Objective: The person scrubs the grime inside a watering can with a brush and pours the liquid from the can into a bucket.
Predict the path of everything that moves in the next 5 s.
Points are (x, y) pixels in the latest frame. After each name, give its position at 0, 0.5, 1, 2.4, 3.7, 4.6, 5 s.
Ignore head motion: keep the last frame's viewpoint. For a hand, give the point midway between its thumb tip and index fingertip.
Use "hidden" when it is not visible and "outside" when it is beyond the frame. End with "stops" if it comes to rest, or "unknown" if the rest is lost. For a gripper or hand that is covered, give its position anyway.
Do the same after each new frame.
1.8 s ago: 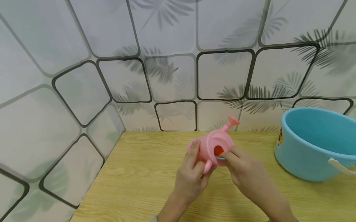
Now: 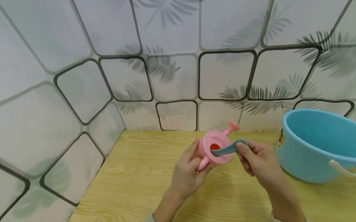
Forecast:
pink watering can: (214, 147) (216, 149) (217, 152) (216, 152) (218, 157) (214, 149) (213, 145)
small blue brush: (228, 150) (224, 152) (225, 155) (227, 152) (227, 153) (222, 153) (220, 150)
right hand: (236, 151) (224, 152) (223, 159) (232, 151) (226, 149) (228, 144) (225, 143)

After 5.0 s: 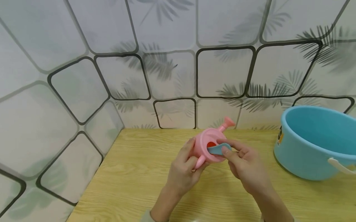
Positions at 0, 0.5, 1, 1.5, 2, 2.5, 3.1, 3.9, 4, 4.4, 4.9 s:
left hand: (202, 163) (201, 161) (201, 162) (203, 163) (206, 164) (206, 164) (210, 164) stops
right hand: (222, 142) (225, 151) (226, 151) (225, 148) (225, 148) (225, 148) (226, 149) stops

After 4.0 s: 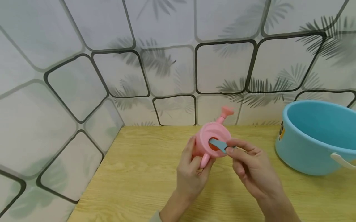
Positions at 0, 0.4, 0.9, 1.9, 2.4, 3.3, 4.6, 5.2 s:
pink watering can: (212, 140) (213, 140) (213, 141) (214, 145) (213, 146) (211, 145) (214, 148) (213, 149)
small blue brush: (219, 145) (219, 145) (219, 145) (225, 149) (222, 151) (218, 155) stops
left hand: (208, 162) (209, 163) (210, 161) (206, 164) (205, 164) (201, 163) (204, 165) (203, 166)
right hand: (227, 145) (227, 147) (228, 146) (227, 152) (221, 160) (219, 155) (221, 161) (219, 157)

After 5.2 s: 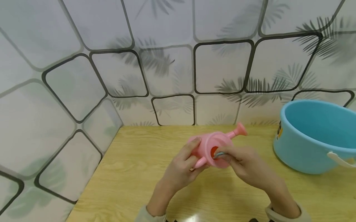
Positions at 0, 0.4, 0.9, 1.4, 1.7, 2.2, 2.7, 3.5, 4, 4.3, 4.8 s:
pink watering can: (212, 148) (214, 149) (210, 147) (210, 147) (210, 146) (207, 145) (205, 146) (204, 144) (203, 143) (204, 141) (196, 135)
small blue brush: (220, 154) (219, 157) (220, 154) (220, 152) (218, 152) (223, 148) (216, 153) (212, 156) (215, 149) (215, 145) (211, 144)
left hand: (202, 165) (203, 166) (201, 164) (202, 162) (202, 162) (200, 161) (197, 160) (195, 158) (194, 159) (195, 158) (191, 155)
right hand: (218, 156) (219, 158) (221, 155) (220, 153) (217, 153) (225, 149) (219, 153) (213, 156) (219, 149) (223, 146) (225, 150)

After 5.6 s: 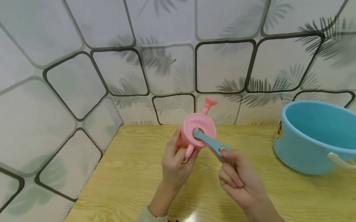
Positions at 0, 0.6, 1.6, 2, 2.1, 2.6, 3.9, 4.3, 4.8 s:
pink watering can: (198, 131) (207, 137) (210, 136) (211, 140) (210, 139) (207, 138) (211, 140) stops
small blue brush: (210, 141) (214, 144) (219, 147) (221, 149) (223, 145) (222, 143) (226, 145) (226, 146) (229, 148)
left hand: (194, 151) (202, 157) (202, 155) (203, 157) (203, 156) (201, 156) (203, 160) stops
right hand: (226, 152) (222, 154) (233, 157) (233, 155) (237, 152) (235, 150) (242, 154) (244, 154) (246, 155)

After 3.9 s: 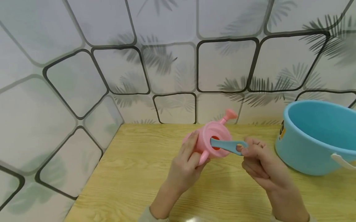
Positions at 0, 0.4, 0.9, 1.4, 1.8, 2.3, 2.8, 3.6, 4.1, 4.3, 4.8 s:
pink watering can: (211, 140) (212, 141) (214, 141) (214, 142) (216, 143) (216, 144) (221, 146) (222, 149) (226, 153) (232, 158) (226, 151)
small blue brush: (227, 146) (227, 146) (230, 148) (228, 148) (230, 148) (229, 149) (228, 145) (229, 147) (229, 149) (237, 153) (231, 149)
left hand: (204, 160) (205, 160) (206, 161) (206, 162) (207, 162) (209, 163) (213, 164) (215, 168) (218, 172) (220, 174) (214, 168)
right hand: (244, 154) (246, 155) (247, 156) (245, 155) (246, 154) (244, 154) (237, 143) unknown

